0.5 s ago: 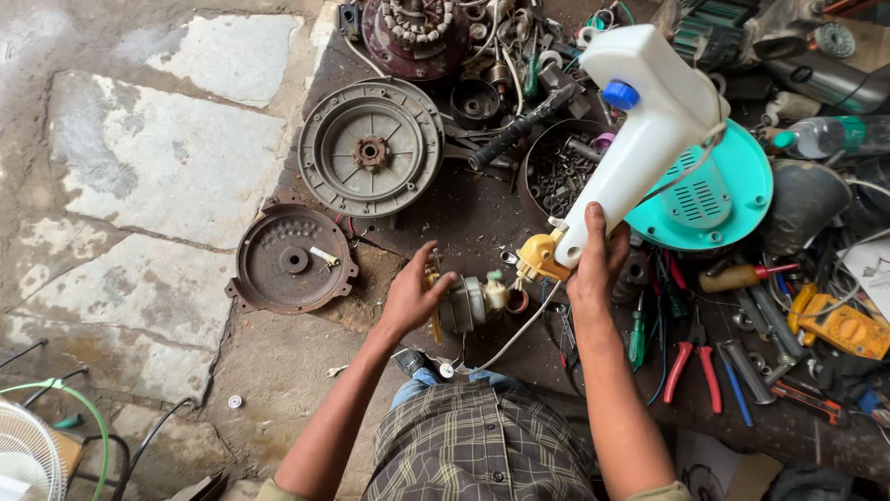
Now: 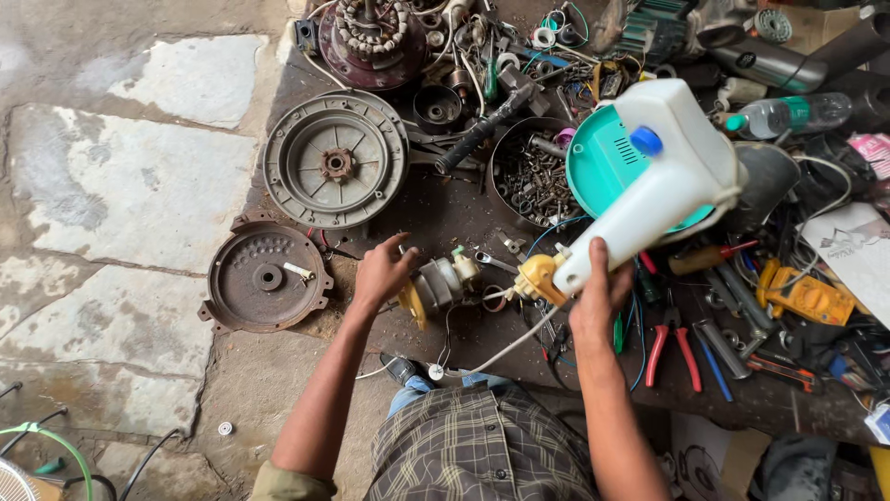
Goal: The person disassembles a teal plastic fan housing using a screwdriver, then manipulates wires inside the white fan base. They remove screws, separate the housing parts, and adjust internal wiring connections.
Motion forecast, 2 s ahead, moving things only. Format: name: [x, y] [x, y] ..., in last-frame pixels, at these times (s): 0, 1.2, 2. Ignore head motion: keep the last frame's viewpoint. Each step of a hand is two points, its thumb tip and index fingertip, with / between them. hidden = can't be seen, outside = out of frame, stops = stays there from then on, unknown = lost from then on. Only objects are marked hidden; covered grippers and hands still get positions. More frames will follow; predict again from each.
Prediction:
white plastic fan stand with blue knob: [651, 188] [596, 175] [652, 148]
left hand: [416, 250]/[406, 234] [518, 307]/[509, 307] [498, 356]/[496, 352]
right hand: [603, 244]/[618, 234] [577, 227]/[584, 215] [623, 198]/[630, 201]

